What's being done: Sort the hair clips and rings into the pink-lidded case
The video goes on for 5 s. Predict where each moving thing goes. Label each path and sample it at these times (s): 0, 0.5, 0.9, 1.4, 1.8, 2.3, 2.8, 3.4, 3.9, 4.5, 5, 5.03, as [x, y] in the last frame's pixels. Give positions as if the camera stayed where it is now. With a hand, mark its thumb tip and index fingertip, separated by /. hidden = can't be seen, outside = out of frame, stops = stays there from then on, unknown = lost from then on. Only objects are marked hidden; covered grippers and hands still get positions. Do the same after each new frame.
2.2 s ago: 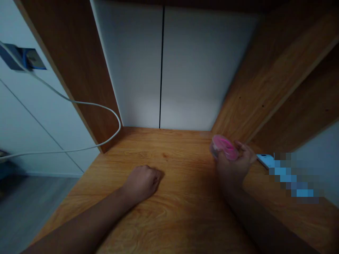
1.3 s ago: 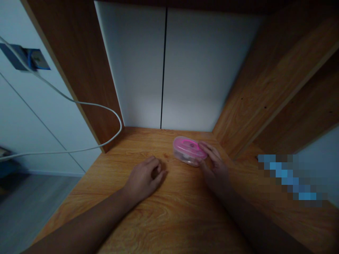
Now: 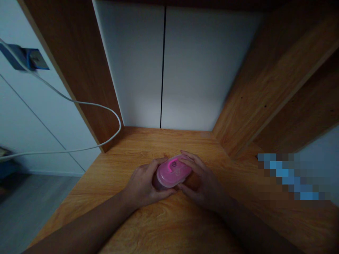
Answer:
clear oval plastic case with pink handle: [173, 174] [174, 184] [174, 187] [174, 187] [172, 180] [177, 174] [175, 166] [175, 164] [175, 164] [173, 162] [182, 157] [181, 157]
pink oval tray: [173, 172] [174, 183] [174, 186] [174, 186] [172, 179] [176, 176] [175, 167] [175, 166] [175, 168] [141, 153] [138, 152] [139, 152]
bunch of small rings: hidden hidden hidden hidden hidden hidden [179, 167] [178, 166] [179, 168] [146, 154] [142, 154] [143, 154]
left hand: [174, 193]/[167, 162] [175, 209]/[176, 162] [175, 207]/[175, 168] [176, 209]/[175, 170] [173, 203]/[175, 162] [170, 193]/[162, 148] [170, 184]/[155, 143] [170, 183]/[165, 151] [168, 178]/[168, 154] [130, 147]/[141, 144] [128, 142]/[138, 142] [129, 142]/[139, 141]
right hand: [180, 185]/[178, 160] [185, 195]/[174, 169] [185, 198]/[172, 172] [189, 197]/[174, 172] [185, 191]/[178, 166] [195, 164]/[201, 156] [185, 169]/[185, 151] [183, 174]/[184, 155] [183, 180]/[185, 159] [183, 173]/[182, 171] [187, 166]/[187, 165] [187, 166]/[187, 165]

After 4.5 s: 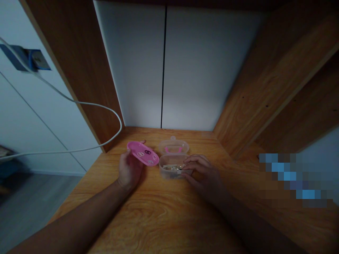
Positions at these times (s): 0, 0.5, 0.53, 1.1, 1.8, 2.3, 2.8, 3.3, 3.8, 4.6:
clear oval plastic case with pink handle: [174, 162] [182, 157] [182, 157] [183, 156] [183, 156] [181, 157] [182, 157] [179, 159] [180, 159] [176, 162]
pink oval tray: [142, 153] [139, 152] [140, 152] [145, 152] [149, 152] [136, 146] [136, 149] [137, 152] stops
bunch of small rings: [147, 154] [143, 153] [144, 153] [151, 159] [152, 163] stops
left hand: [131, 147]/[142, 144] [129, 142]/[139, 142] [130, 142]/[140, 141] [144, 145]/[145, 140] [153, 150]/[149, 138] [142, 145]/[129, 137] [139, 150]/[125, 143] [162, 164]/[161, 150] [167, 173]/[166, 158] [160, 169]/[160, 161]
right hand: [184, 173]/[183, 171] [188, 166]/[188, 165] [188, 166]/[188, 165] [188, 165]/[189, 165] [188, 166]/[189, 164] [187, 169]/[186, 168] [193, 160]/[194, 149] [188, 163]/[190, 152] [192, 161]/[192, 154] [187, 169]/[180, 163]

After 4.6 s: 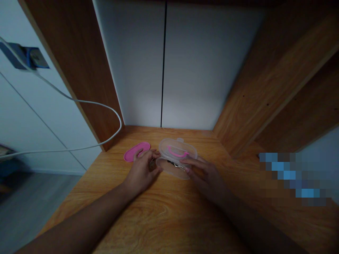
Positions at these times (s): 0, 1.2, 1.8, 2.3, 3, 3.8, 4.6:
clear oval plastic case with pink handle: [176, 161] [175, 156] [180, 156] [182, 148] [184, 150] stops
slim metal hair clip: hidden [171, 181] [171, 181] [171, 181] [171, 181] [166, 175] [165, 167]
slim metal hair clip: hidden [174, 175] [174, 175] [174, 175] [174, 175] [175, 175] [180, 173]
left hand: [160, 168]/[160, 160] [158, 172]/[163, 152] [164, 167]/[163, 150] [160, 163]/[161, 153] [170, 183]/[178, 180] [168, 176]/[167, 178] [166, 169]/[166, 163]
right hand: [187, 168]/[180, 162] [190, 171]/[178, 171] [196, 162]/[189, 150] [190, 161]/[189, 151] [192, 162]/[195, 146] [181, 180]/[174, 177] [184, 177]/[179, 172]

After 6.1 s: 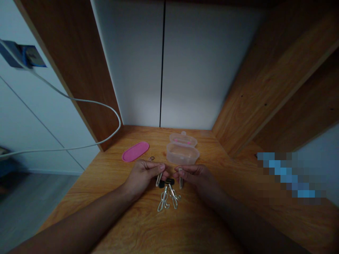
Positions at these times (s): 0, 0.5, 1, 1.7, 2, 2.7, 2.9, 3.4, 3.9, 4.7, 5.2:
slim metal hair clip: [159, 179] [159, 182] [159, 178] [159, 174] [158, 175] [169, 173] [172, 176] [174, 179] [201, 149] [178, 154] [177, 155]
slim metal hair clip: [181, 181] [184, 184] [181, 177] [182, 180] [183, 182] [178, 176] [177, 178] [177, 180] [204, 150] [187, 157] [186, 156]
left hand: [168, 166]/[168, 176] [170, 168]/[169, 179] [171, 174]/[172, 171] [167, 162]/[166, 172] [166, 162]/[166, 172] [172, 177]/[172, 167] [173, 182]/[175, 170] [172, 184]/[170, 155] [164, 170]/[166, 156] [154, 171]/[165, 173] [156, 185]/[171, 182]
right hand: [178, 172]/[174, 171] [179, 171]/[177, 173] [180, 172]/[177, 170] [180, 170]/[178, 169] [180, 171]/[178, 171] [176, 180]/[177, 172] [176, 182]/[175, 172] [174, 187]/[173, 176] [204, 151]/[206, 144] [188, 159]/[187, 160] [196, 158]/[192, 157]

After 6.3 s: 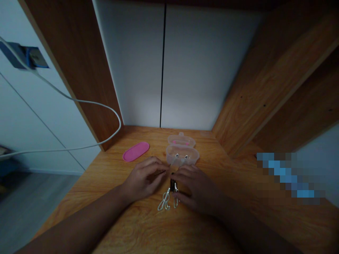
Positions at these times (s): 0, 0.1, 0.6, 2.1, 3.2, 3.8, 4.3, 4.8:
black hair clip: [165, 169] [164, 167] [163, 164] [171, 167] [177, 162] stops
black hair clip: [173, 185] [172, 187] [173, 185] [179, 163] [184, 161] stops
bow-shaped metal hair clip: [164, 202] [164, 202] [164, 202] [164, 202] [162, 206] [167, 201] [170, 185] [164, 170]
bow-shaped metal hair clip: [176, 200] [176, 200] [176, 200] [176, 200] [179, 202] [181, 199] [180, 178] [183, 167]
left hand: [163, 174]/[171, 169] [162, 169]/[169, 155] [159, 167]/[167, 163] [163, 169]/[171, 162] [165, 201]/[175, 199] [164, 197]/[170, 193] [168, 183]/[178, 179] [171, 180]/[168, 176]
right hand: [174, 193]/[169, 181] [176, 189]/[171, 188] [173, 199]/[170, 193] [183, 171]/[181, 165] [178, 194]/[175, 188] [179, 210]/[181, 197] [181, 181]/[179, 177] [182, 171]/[179, 164]

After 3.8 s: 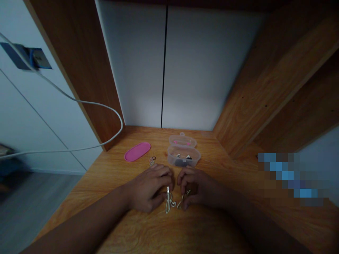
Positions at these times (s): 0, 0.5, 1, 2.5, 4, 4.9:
bow-shaped metal hair clip: [169, 200] [172, 185] [167, 170] [167, 174] [197, 154] [175, 160]
bow-shaped metal hair clip: [183, 199] [182, 178] [185, 167] [180, 168] [200, 154] [182, 160]
left hand: [166, 197]/[172, 193] [169, 183]/[179, 179] [173, 180]/[169, 176] [175, 186]/[168, 186] [159, 159]/[162, 160] [154, 166]/[158, 153]
right hand: [181, 210]/[182, 197] [182, 181]/[180, 177] [183, 171]/[180, 164] [179, 175]/[177, 176] [198, 156]/[198, 155] [186, 164]/[185, 161]

